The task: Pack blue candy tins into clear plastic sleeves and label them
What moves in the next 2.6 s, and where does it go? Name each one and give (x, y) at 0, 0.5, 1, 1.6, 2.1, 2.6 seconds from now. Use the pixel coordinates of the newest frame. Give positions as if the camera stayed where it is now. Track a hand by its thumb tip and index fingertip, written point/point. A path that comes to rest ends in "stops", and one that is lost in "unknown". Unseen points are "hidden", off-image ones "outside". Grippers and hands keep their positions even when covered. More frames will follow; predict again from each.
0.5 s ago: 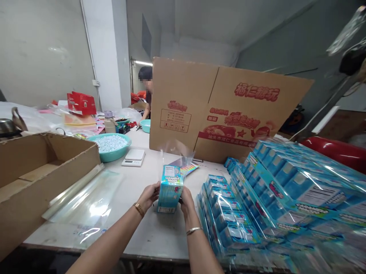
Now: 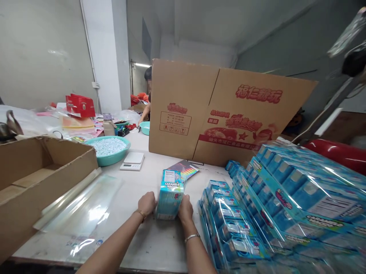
clear plastic sleeve: (170, 193) (166, 221) (164, 230) (164, 234) (163, 231) (200, 216)
display tray of blue candy tins: (170, 196) (166, 218) (164, 225) (164, 231) (164, 229) (202, 225)
right hand: (177, 199)/(177, 201) (176, 194)/(172, 189) (174, 188)/(169, 191) (172, 186)/(169, 193) (190, 216)/(180, 210) (240, 249)/(213, 214)

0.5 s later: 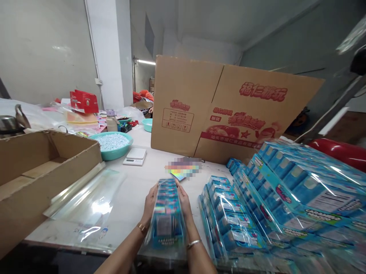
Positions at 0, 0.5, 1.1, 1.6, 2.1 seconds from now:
clear plastic sleeve: (167, 213) (165, 221) (165, 225) (165, 222) (201, 206)
display tray of blue candy tins: (167, 211) (165, 217) (165, 223) (165, 220) (202, 215)
right hand: (177, 188)/(173, 183) (175, 183)/(170, 186) (173, 180)/(171, 188) (191, 209)/(181, 204) (238, 235)/(214, 205)

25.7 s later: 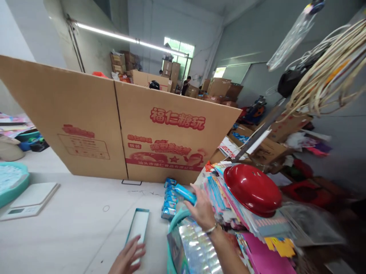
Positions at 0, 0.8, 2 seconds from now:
blue candy tin: (185, 193) (149, 242) hidden
left hand: (138, 231)/(144, 226) (143, 234)/(154, 240) unknown
right hand: (185, 201)/(189, 186) (147, 245)/(156, 228) (171, 185)/(173, 180)

